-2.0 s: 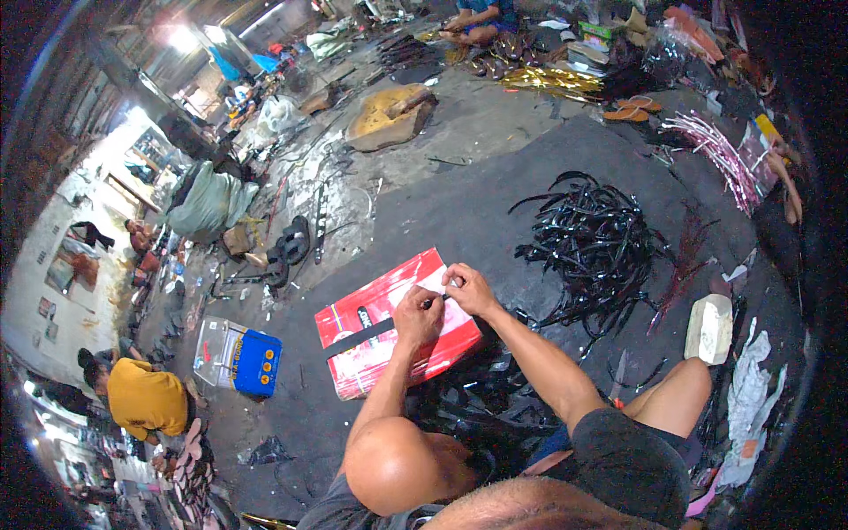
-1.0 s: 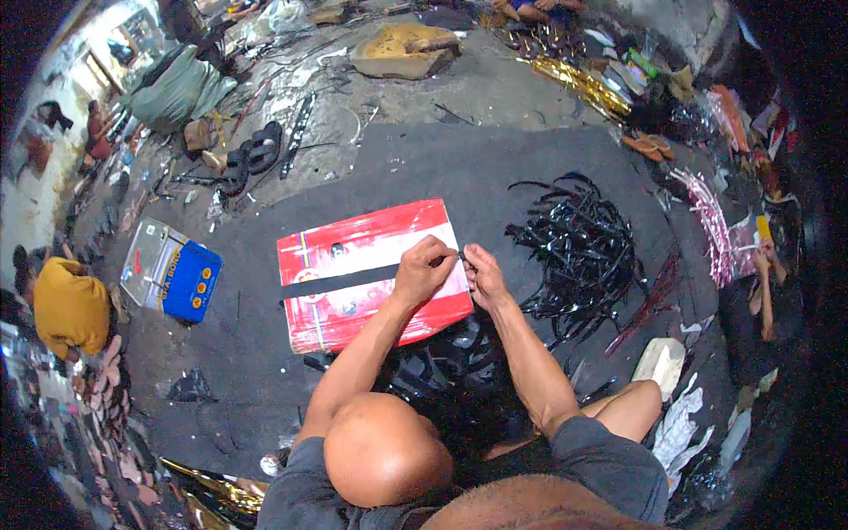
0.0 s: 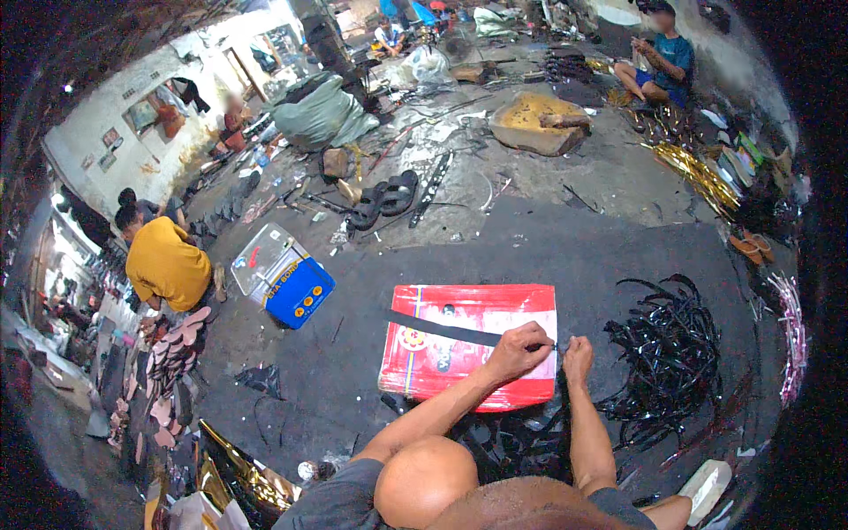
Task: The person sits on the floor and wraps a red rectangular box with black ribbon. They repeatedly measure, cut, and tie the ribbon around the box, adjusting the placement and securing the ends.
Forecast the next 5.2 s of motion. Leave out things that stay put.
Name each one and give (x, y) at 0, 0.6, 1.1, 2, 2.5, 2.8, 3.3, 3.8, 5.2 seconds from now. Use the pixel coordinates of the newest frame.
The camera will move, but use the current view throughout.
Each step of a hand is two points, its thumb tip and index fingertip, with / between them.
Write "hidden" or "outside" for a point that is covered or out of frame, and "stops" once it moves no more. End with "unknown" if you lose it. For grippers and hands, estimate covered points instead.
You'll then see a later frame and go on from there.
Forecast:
black ribbon strip: (474, 337) (562, 344) (590, 359) (561, 348) (567, 350) (569, 352) (570, 349) (601, 339) (671, 369)
left hand: (548, 347)/(548, 345) (556, 350)/(555, 349) (557, 352)/(558, 350) (551, 350)/(553, 348) (550, 353)/(556, 347) (544, 358)/(555, 350) (543, 357)/(554, 349) (549, 365)/(561, 346) (540, 358)/(556, 328)
right hand: (572, 337)/(573, 343) (631, 370)/(639, 358) (659, 372)/(660, 370) (567, 318)/(567, 330) (577, 328)/(578, 340) (582, 326)/(582, 339) (584, 329)/(584, 342) (627, 315)/(633, 323) (670, 337)/(674, 350)

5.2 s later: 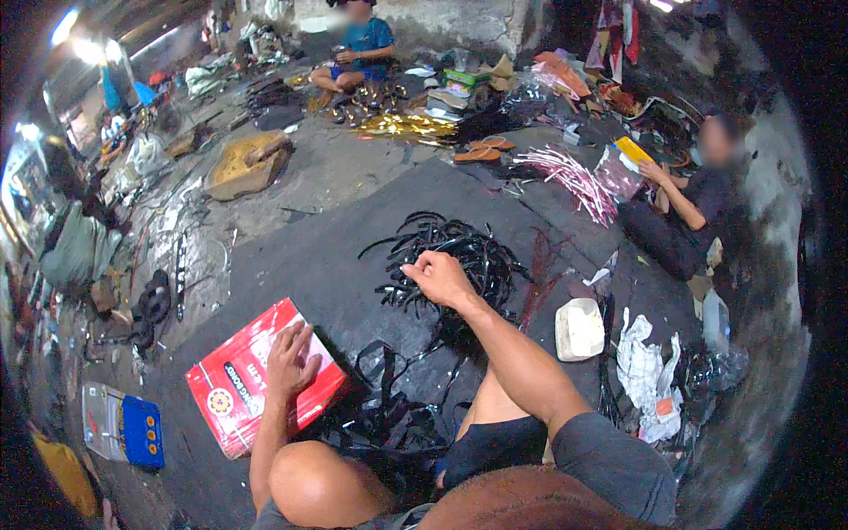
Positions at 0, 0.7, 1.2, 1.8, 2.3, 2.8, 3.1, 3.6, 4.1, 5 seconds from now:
black ribbon strip: (427, 289) (419, 288) (379, 350) (362, 323) (366, 325) (369, 324) (369, 322) (366, 323) (365, 321) (359, 314)
left hand: (317, 357)/(310, 328) (321, 354)/(309, 328) (368, 357)/(370, 356) (313, 354)/(311, 354) (311, 363)/(306, 363) (308, 362)/(303, 364) (305, 362)/(302, 363) (305, 362)/(302, 362) (303, 364)/(301, 361) (290, 368)/(289, 359)
right hand: (404, 269)/(420, 274) (403, 274)/(414, 276) (362, 321)/(370, 321) (399, 268)/(415, 269) (409, 266)/(424, 267) (421, 263)/(434, 263) (426, 261)/(440, 261) (423, 264)/(434, 262) (426, 257)/(437, 255) (416, 240)/(428, 236)

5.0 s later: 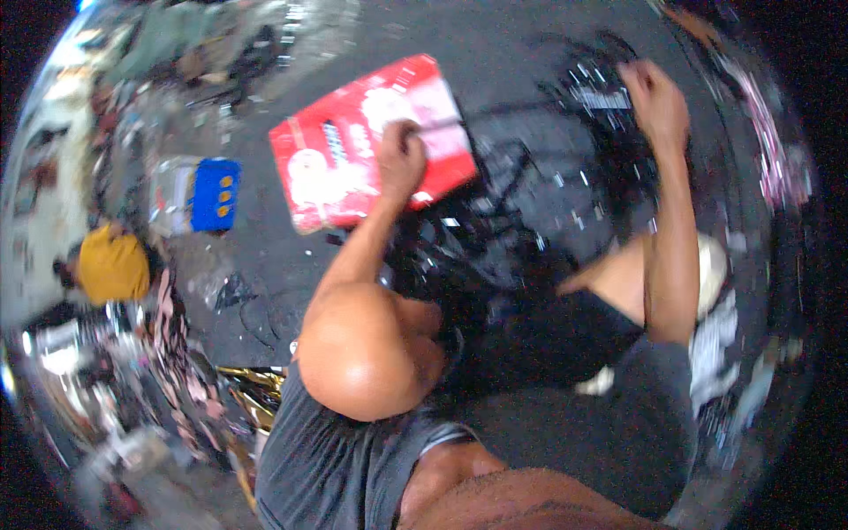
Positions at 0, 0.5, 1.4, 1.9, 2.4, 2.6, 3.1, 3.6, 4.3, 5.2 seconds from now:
black ribbon strip: (523, 107) (568, 112) hidden hidden hidden hidden hidden hidden hidden hidden
black ribbon strip: hidden hidden (518, 192) (441, 130) (478, 212) (457, 204) (512, 157) (536, 133) (494, 208) (482, 131)
left hand: (410, 137)/(412, 126) (414, 130)/(409, 121) (505, 202)/(508, 180) (334, 113)/(315, 114) (453, 217)/(424, 179) (400, 198)/(366, 178) (418, 139)/(381, 129) (456, 105)/(421, 97) (465, 156)/(443, 136) (429, 90)/(404, 84)
right hand: (626, 67)/(639, 72) (586, 104)/(591, 105) (540, 191)/(539, 180) (516, 167)/(508, 161) (453, 231)/(441, 158) (492, 210)/(487, 212) (573, 184)/(575, 187) (589, 155)/(588, 140) (497, 171)/(503, 127) (489, 151)/(484, 148)

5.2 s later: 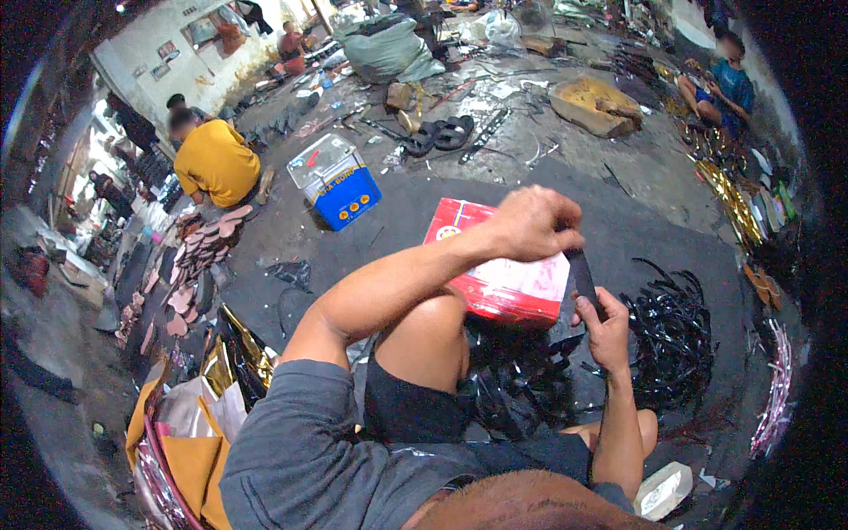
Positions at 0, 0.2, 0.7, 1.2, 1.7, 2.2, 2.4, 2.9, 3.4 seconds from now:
black ribbon strip: (584, 285) (583, 261) (573, 220) (523, 281) (562, 236) (583, 233) (581, 235) (494, 270) (494, 258)
left hand: (576, 242)/(564, 231) (549, 202)/(537, 198) (512, 146)/(504, 148) (546, 259)/(537, 254) (485, 160)/(477, 164) (465, 154)/(459, 161) (461, 156)/(455, 162) (411, 240)/(402, 238) (418, 229)/(410, 230)
right hand: (578, 302)/(575, 299) (602, 301)/(600, 300) (623, 307)/(626, 297) (592, 308)/(604, 274) (630, 311)/(627, 318) (665, 295)/(663, 294) (666, 293)/(663, 292) (570, 280)/(576, 280) (566, 277)/(572, 280)

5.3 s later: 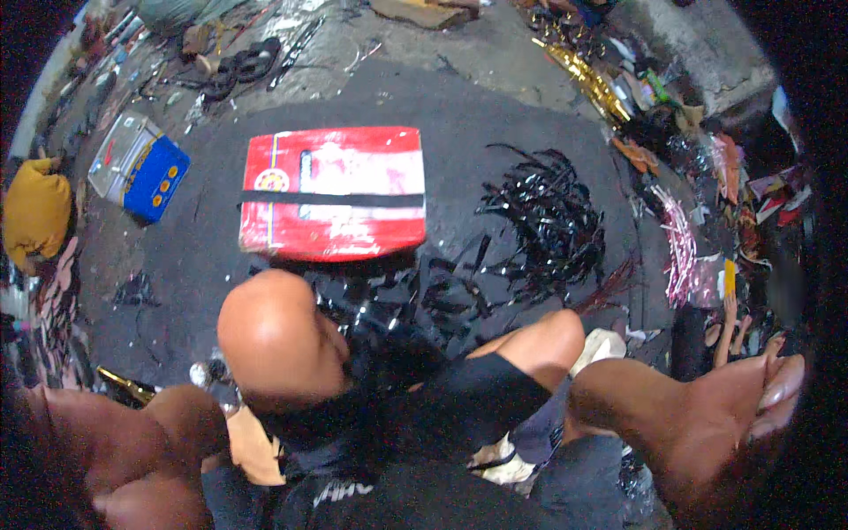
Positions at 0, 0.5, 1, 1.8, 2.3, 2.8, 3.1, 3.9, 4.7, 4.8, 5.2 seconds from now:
black ribbon strip: (334, 200) (334, 200) (334, 200) (334, 200) (334, 200) (334, 200) (334, 200) (319, 196) stops

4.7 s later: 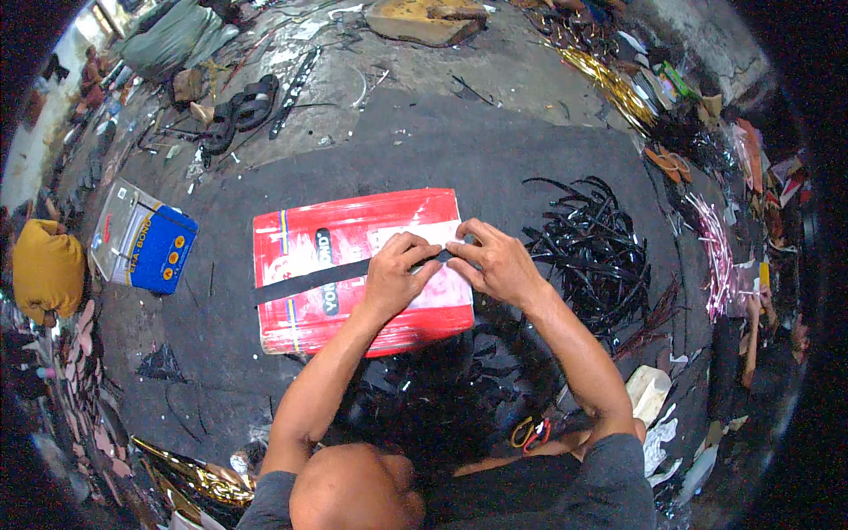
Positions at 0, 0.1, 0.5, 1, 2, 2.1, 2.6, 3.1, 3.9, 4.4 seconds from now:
black ribbon strip: (348, 272) (350, 271) (351, 271) (350, 271) (361, 269) (361, 270) (374, 262) (428, 257) (479, 264) (475, 268)
left hand: (436, 264)/(436, 251) (437, 263)/(436, 252) (436, 260)/(433, 252) (435, 254)/(432, 253) (456, 252)/(455, 250) (455, 252)/(455, 249) (456, 255)/(457, 252) (456, 253)/(456, 251) (457, 253)/(459, 249) (446, 269)/(461, 254)
right hand: (456, 265)/(455, 248) (455, 264)/(454, 249) (454, 263)/(454, 248) (452, 252)/(455, 244) (468, 213)/(474, 224) (466, 213)/(474, 219) (492, 245)/(495, 249) (479, 212)/(475, 218) (500, 246)/(503, 248) (501, 246)/(505, 251)

